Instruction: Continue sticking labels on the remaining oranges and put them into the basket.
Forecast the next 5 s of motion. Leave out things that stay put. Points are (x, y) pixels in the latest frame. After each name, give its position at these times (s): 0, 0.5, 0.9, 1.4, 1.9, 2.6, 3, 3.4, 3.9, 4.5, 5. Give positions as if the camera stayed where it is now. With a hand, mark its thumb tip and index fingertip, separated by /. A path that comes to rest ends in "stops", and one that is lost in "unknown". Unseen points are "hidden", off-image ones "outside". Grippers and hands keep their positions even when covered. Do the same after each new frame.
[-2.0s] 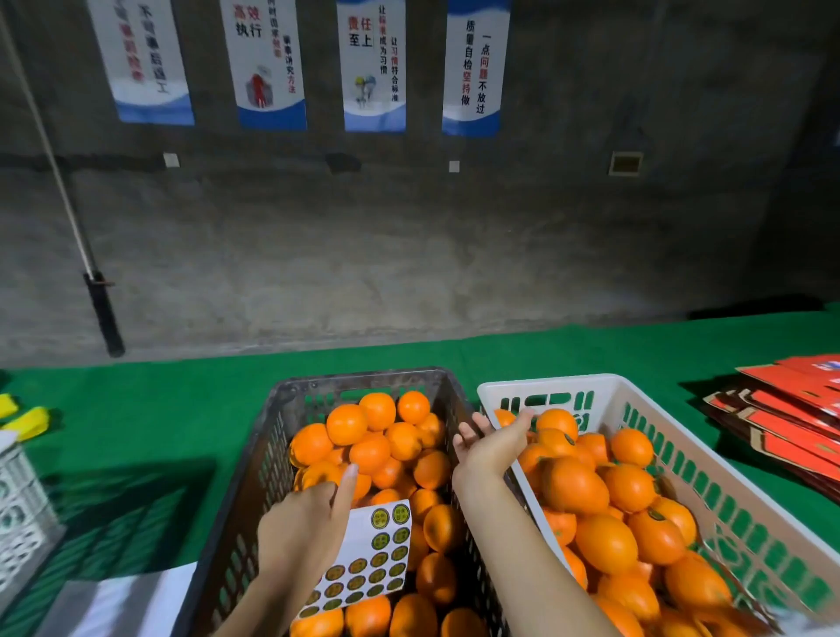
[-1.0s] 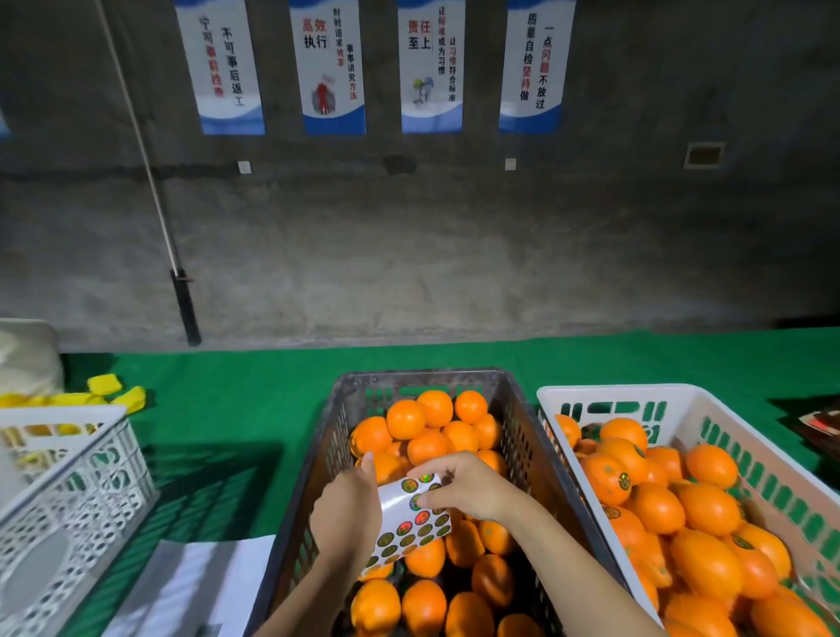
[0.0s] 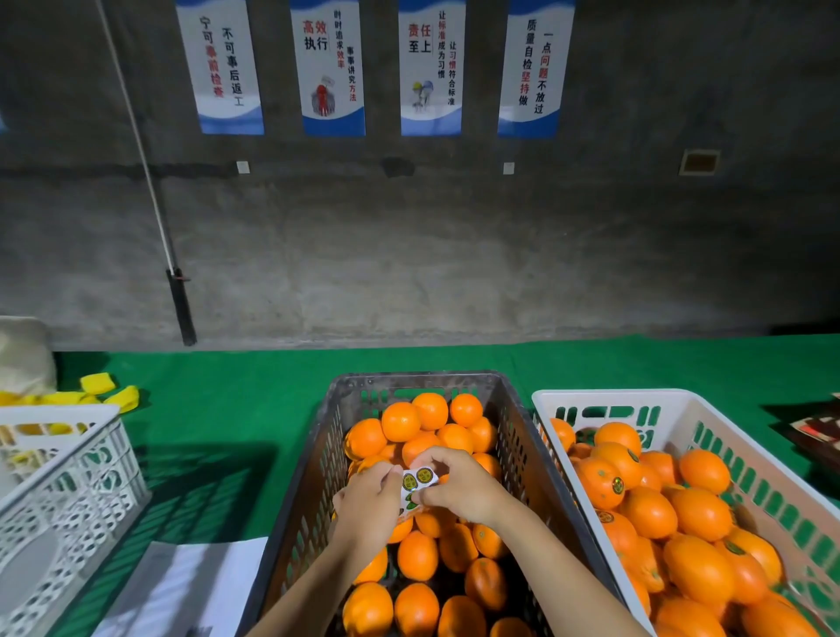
sheet of round stickers: (415, 491) (405, 525) (407, 492) (405, 494) (398, 493) (395, 536) (382, 496) (386, 491) (389, 492) (392, 482) (392, 485)
orange: hidden hidden hidden hidden hidden (435, 512) (435, 512) (435, 512) (435, 512) (428, 511) (429, 481)
left hand: (393, 467)/(398, 490) (384, 459)/(382, 491) (399, 464)/(387, 499) (399, 467)/(384, 504) (397, 466)/(382, 499) (365, 470)/(365, 484) (367, 499)/(364, 484) (367, 509)/(369, 489) (368, 501)/(369, 483) (379, 491)/(374, 482) (376, 487)/(374, 489)
right hand: (414, 500)/(412, 475) (404, 479)/(399, 463) (403, 483)/(402, 465) (405, 482)/(399, 462) (408, 476)/(403, 461) (442, 450)/(435, 462) (449, 485)/(441, 487) (451, 504)/(440, 502) (446, 496)/(448, 496) (424, 502)/(442, 530) (435, 471)/(443, 487)

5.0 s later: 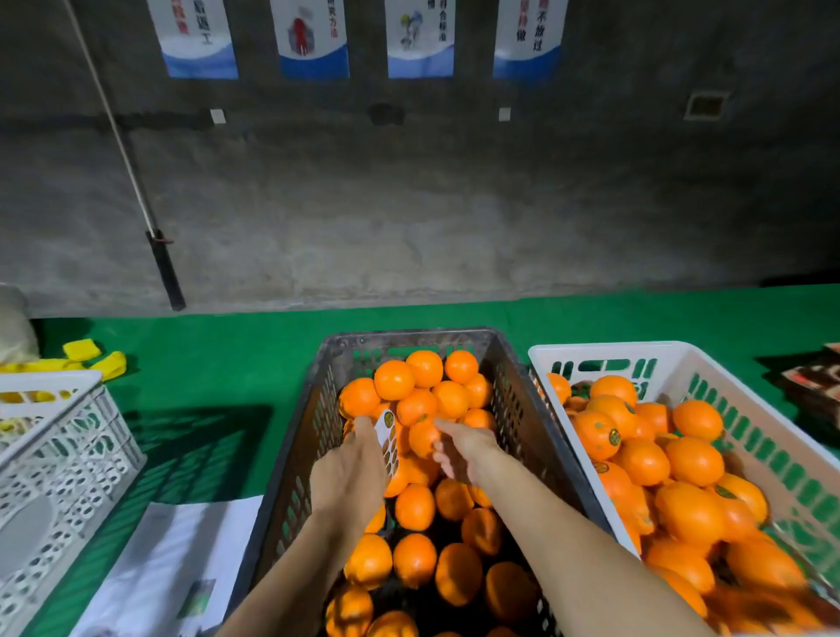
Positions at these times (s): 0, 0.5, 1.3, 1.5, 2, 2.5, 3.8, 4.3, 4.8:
sheet of round stickers: (387, 443) (369, 445) (380, 453) (383, 463) (387, 457) (405, 473) (398, 472) (384, 499) (386, 501)
orange: (425, 437) (434, 462) (475, 376) (532, 366) (570, 388) stops
left hand: (371, 444)/(369, 447) (354, 446)/(354, 444) (363, 448)/(367, 452) (372, 443)/(372, 449) (372, 435)/(371, 452) (385, 431)/(389, 438) (381, 431)/(396, 423) (386, 433)/(407, 436) (388, 447)/(385, 452)
right hand: (431, 427)/(439, 443) (427, 477)/(441, 445) (498, 360)/(454, 397) (563, 366)/(501, 361) (559, 364)/(538, 356) (414, 426)/(406, 404) (395, 431)/(397, 431) (396, 428)/(388, 413) (400, 440)/(397, 436)

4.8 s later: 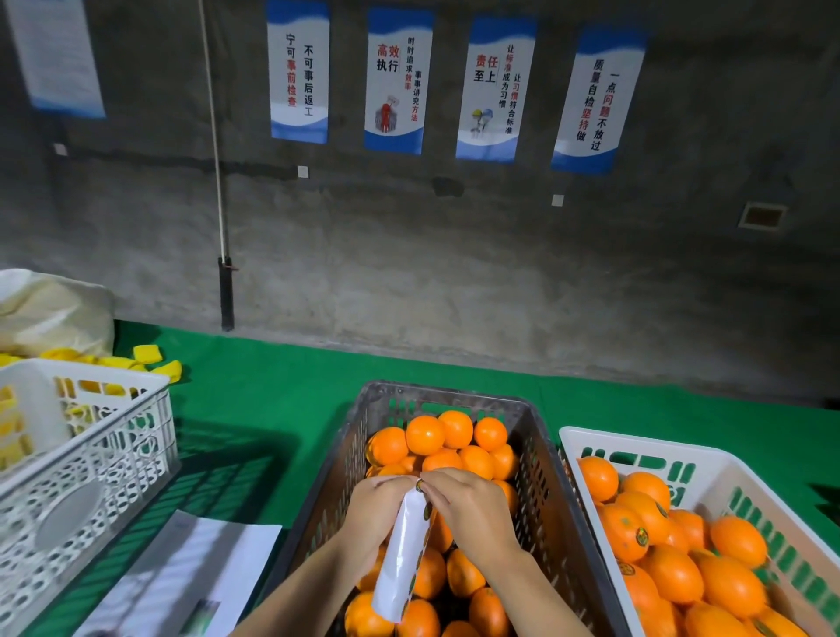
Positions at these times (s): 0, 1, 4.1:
sheet of round stickers: (403, 554) (400, 554) (397, 573)
orange: hidden (497, 568) (740, 588)
left hand: (412, 500)/(410, 503) (385, 509)/(391, 492) (420, 489)/(409, 488)
right hand: (425, 495)/(423, 490) (496, 571)/(494, 566) (603, 437)/(584, 430)

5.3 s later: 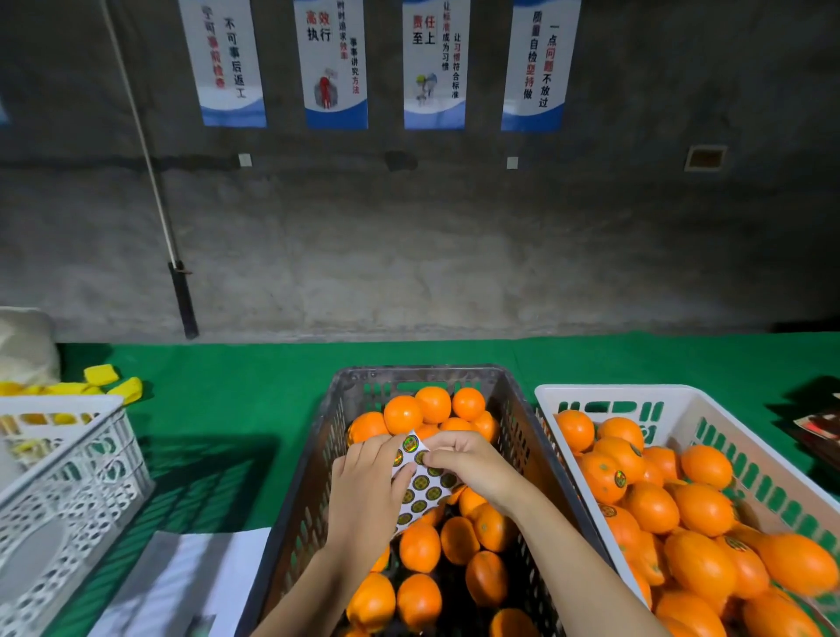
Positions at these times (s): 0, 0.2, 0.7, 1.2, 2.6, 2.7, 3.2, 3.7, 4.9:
sheet of round stickers: (420, 483) (414, 476) (422, 483) (425, 489) (410, 536) (411, 540) (419, 482) (438, 466) (448, 491)
left hand: (412, 470)/(404, 440) (406, 482)/(408, 453) (414, 485)/(412, 460) (417, 481)/(414, 464) (399, 464)/(405, 471) (399, 466)/(401, 470) (379, 443)/(382, 452) (417, 570)/(415, 566) (437, 607)/(401, 589)
right hand: (424, 455)/(414, 456) (418, 449)/(411, 458) (419, 446)/(422, 471) (418, 450)/(421, 470) (420, 476)/(411, 453) (418, 473)/(409, 449) (439, 456)/(439, 435) (466, 436)/(458, 419) (465, 432)/(459, 430)

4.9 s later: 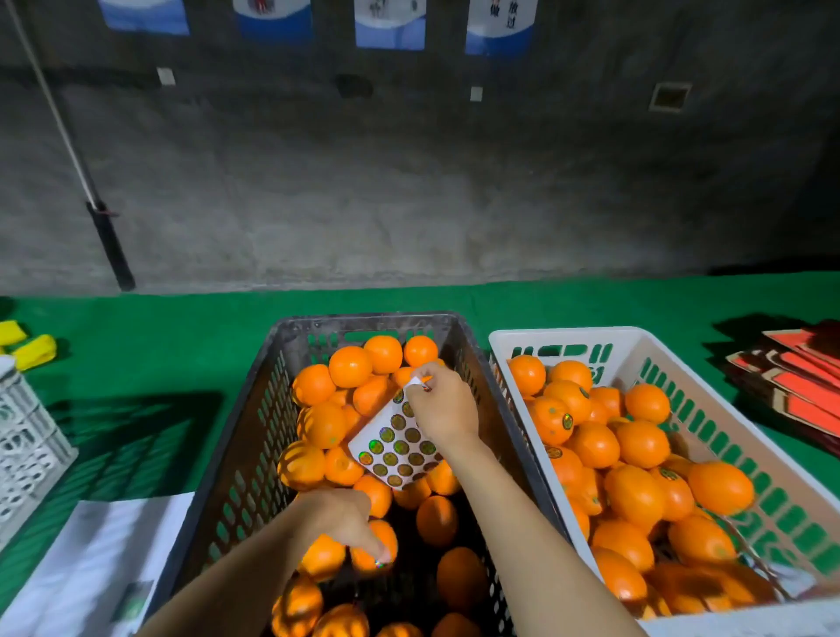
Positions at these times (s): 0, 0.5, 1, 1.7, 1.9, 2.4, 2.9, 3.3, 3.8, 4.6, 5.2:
sheet of round stickers: (395, 443) (348, 480) (349, 502) (341, 469) (347, 464) (355, 469) (360, 427) (352, 453) (345, 433) (365, 437) (361, 437)
orange: (373, 546) (342, 371) (370, 398) (560, 374) (584, 410) (612, 528) stops
left hand: (385, 554)/(349, 538) (342, 363)/(343, 371) (369, 388)/(365, 422) (334, 378)/(330, 427) (333, 380)/(345, 420) (359, 380)/(364, 407) (352, 389)/(355, 379) (353, 391)/(368, 412) (344, 385)/(348, 370) (361, 400)/(365, 388) (350, 390)/(354, 389)
right hand: (413, 382)/(407, 380) (383, 433)/(372, 420) (352, 414)/(366, 381) (566, 375)/(514, 359) (584, 388)/(544, 381) (358, 410)/(364, 412) (384, 390)/(382, 391) (366, 407)/(362, 375) (365, 404)/(365, 381) (372, 406)/(395, 412) (374, 394)/(388, 406)

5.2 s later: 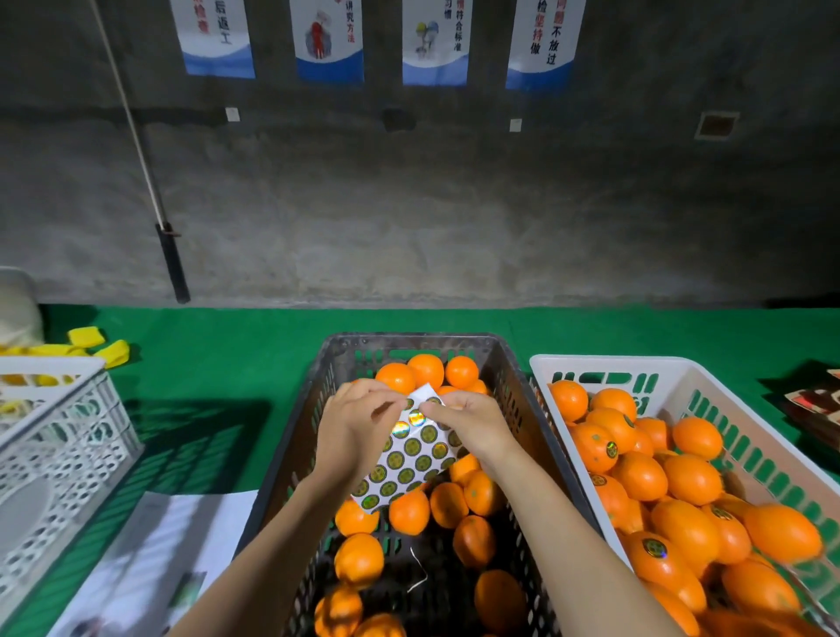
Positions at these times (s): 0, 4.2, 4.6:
sheet of round stickers: (407, 450) (433, 436) (413, 480)
orange: (409, 511) hidden (366, 385)
left hand: (398, 405)/(402, 403) (464, 553)/(450, 483) (381, 378)/(360, 372)
right hand: (420, 409)/(433, 422) (445, 408)/(454, 415) (422, 435)/(423, 424)

